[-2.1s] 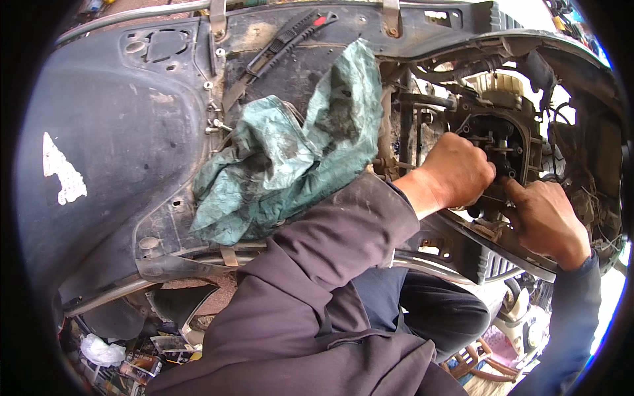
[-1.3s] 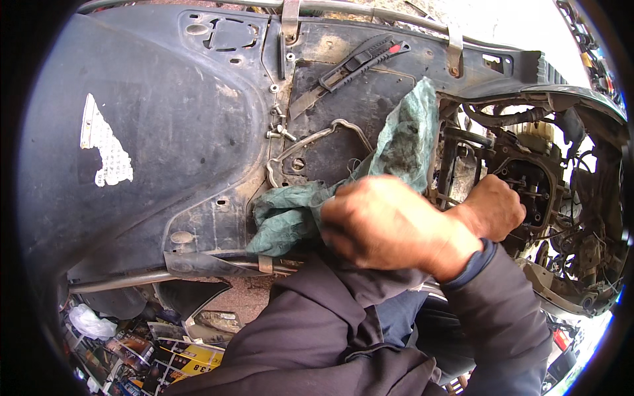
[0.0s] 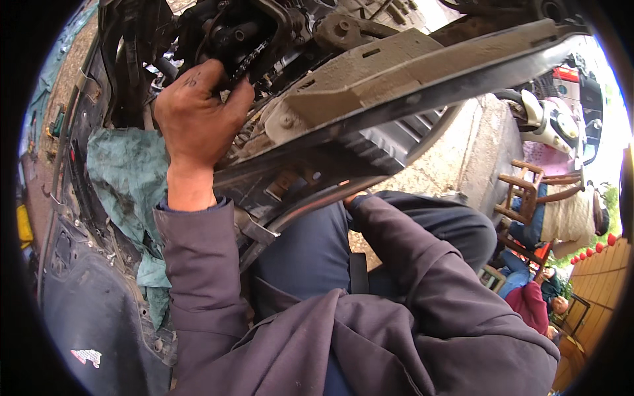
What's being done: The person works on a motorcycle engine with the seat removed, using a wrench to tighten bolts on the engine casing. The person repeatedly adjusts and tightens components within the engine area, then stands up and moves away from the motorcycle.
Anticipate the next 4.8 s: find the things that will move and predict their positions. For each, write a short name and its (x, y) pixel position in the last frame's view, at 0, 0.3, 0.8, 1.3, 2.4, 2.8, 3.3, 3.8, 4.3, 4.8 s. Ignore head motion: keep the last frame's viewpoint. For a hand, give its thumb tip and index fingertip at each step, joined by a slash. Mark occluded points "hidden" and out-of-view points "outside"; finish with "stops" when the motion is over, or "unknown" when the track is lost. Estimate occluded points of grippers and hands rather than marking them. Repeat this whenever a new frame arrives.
long dark-handled screwdriver: hidden hidden hidden hidden hidden hidden hidden hidden (577, 210) (478, 191)
metal timing chain: (249, 59) (252, 68) (268, 69) (276, 61) (281, 52) (282, 49) (283, 45) (279, 45) (265, 56) (255, 62)
left hand: (244, 81)/(221, 83) (240, 85)/(221, 93) (257, 87)/(238, 90) (264, 82)/(245, 87) (272, 72)/(258, 70) (269, 69)/(257, 70) (266, 67)/(255, 70) (266, 67)/(256, 67) (260, 72)/(243, 73) (250, 74)/(233, 78)
right hand: (321, 173)/(320, 167) (309, 156)/(311, 153) (380, 165)/(383, 165) (579, 164)/(568, 167) outside unknown

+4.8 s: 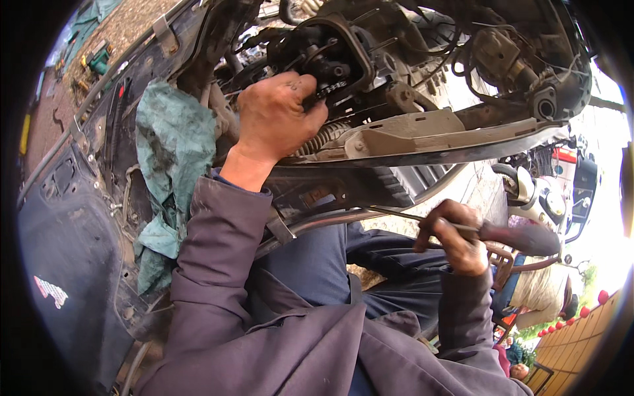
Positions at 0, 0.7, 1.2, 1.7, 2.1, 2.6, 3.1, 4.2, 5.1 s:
long dark-handled screwdriver: (466, 229) (430, 212) (409, 202) stops
dark toothed cam sprocket: hidden hidden hidden hidden hidden hidden (327, 85) (319, 83) (346, 83)
metal timing chain: (326, 92) (337, 91) (333, 98) (333, 101) (336, 99) (333, 100) (312, 98) hidden (322, 101)
left hand: (318, 100)/(305, 97) (323, 103)/(316, 96) (323, 103)/(318, 94) (327, 106)/(319, 94) (329, 101)/(325, 90) (323, 110)/(323, 95) (310, 109)/(309, 91) (311, 109)/(312, 93) (315, 114)/(307, 107)
right hand: (430, 221)/(423, 233) (394, 152)/(385, 131) (356, 85)/(348, 85) (356, 88)/(351, 86) (352, 95)/(345, 91) (355, 87)/(352, 87) (350, 80)/(338, 67) (347, 70)/(335, 66) (400, 105)/(385, 85)

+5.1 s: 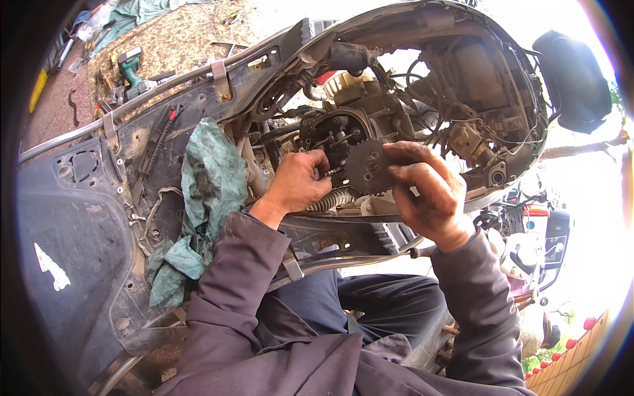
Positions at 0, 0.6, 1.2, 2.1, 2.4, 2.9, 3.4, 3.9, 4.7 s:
dark toothed cam sprocket: (371, 166) (370, 167) (371, 167) (362, 159) (355, 158) (352, 159) (351, 161) (348, 156) (358, 136)
left hand: (329, 181)/(323, 174) (328, 181)/(323, 175) (326, 184)/(323, 175) (326, 182)/(323, 173) (327, 181)/(324, 170) (328, 179)/(325, 169) (329, 179)/(326, 166) (327, 179)/(328, 167) (318, 171)/(318, 162)
right hand: (399, 182)/(395, 171) (399, 170)/(396, 162) (390, 162)/(385, 149) (383, 155)/(379, 152) (378, 154)/(373, 152) (372, 153)/(366, 151) (371, 154)/(362, 145) (372, 153)/(362, 142) (392, 142)/(383, 133)

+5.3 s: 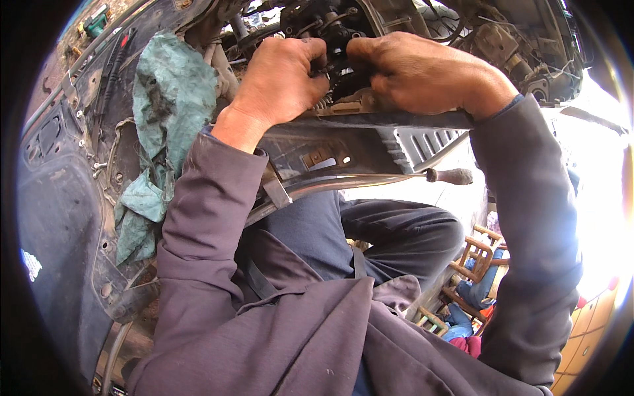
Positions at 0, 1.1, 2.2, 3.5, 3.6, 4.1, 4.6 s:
dark toothed cam sprocket: (355, 77) (351, 73) (336, 46) (322, 52) stops
left hand: (317, 75)/(318, 65) (325, 74)/(327, 64) (313, 66)/(311, 55) (306, 72)/(303, 59) (304, 71)/(302, 58) (298, 72)/(299, 58) (298, 82)/(298, 73)
right hand: (376, 86)/(358, 67) (360, 85)/(347, 66) (357, 44)/(350, 42) (344, 51)/(328, 45) (347, 56)/(332, 49) (341, 51)/(322, 45) (345, 46)/(329, 40)

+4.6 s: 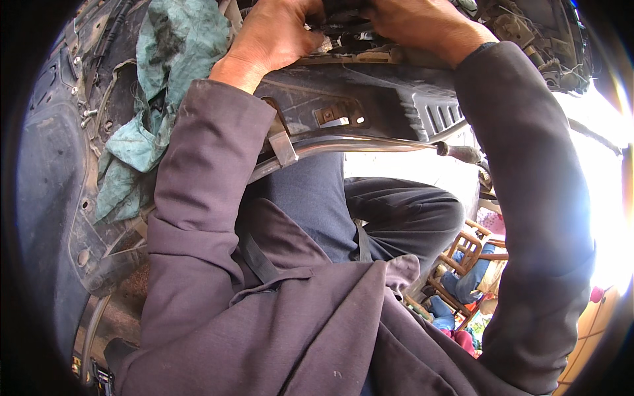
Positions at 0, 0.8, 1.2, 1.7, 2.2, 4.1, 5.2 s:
left hand: (316, 40)/(317, 30) (323, 30)/(321, 22) (335, 24)/(331, 17) (327, 32)/(338, 11) (336, 30)/(343, 12) (345, 22)/(340, 16) (341, 22)/(355, 12)
right hand: (372, 8)/(355, 1) (371, 9)/(355, 8) (381, 14)/(368, 11) (365, 15)/(363, 18) (354, 13)/(363, 18) (391, 20)/(394, 7) (378, 14)/(376, 8)

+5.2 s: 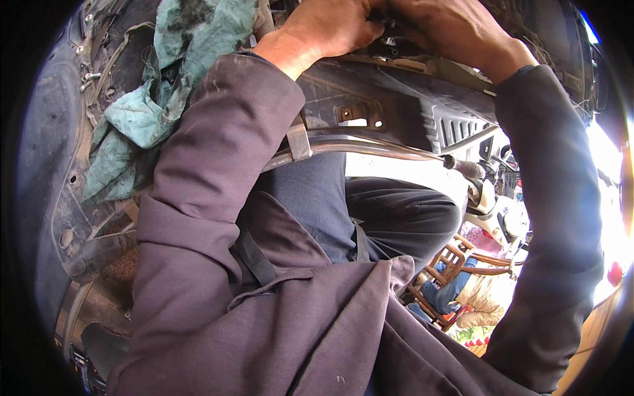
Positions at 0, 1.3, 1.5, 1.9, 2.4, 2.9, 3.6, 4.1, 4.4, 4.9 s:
left hand: (375, 24)/(390, 16) (384, 28)/(382, 19) (385, 30)/(371, 13) (389, 33)/(366, 23) (386, 35)/(367, 27) (378, 31)/(364, 28) (376, 32)/(362, 25) (380, 33)/(367, 28) (377, 32)/(361, 25) (369, 25)/(353, 26)
right hand: (412, 23)/(410, 16) (412, 23)/(414, 21) (413, 22)/(416, 20) (418, 27)/(419, 20) (417, 27)/(420, 24) stops

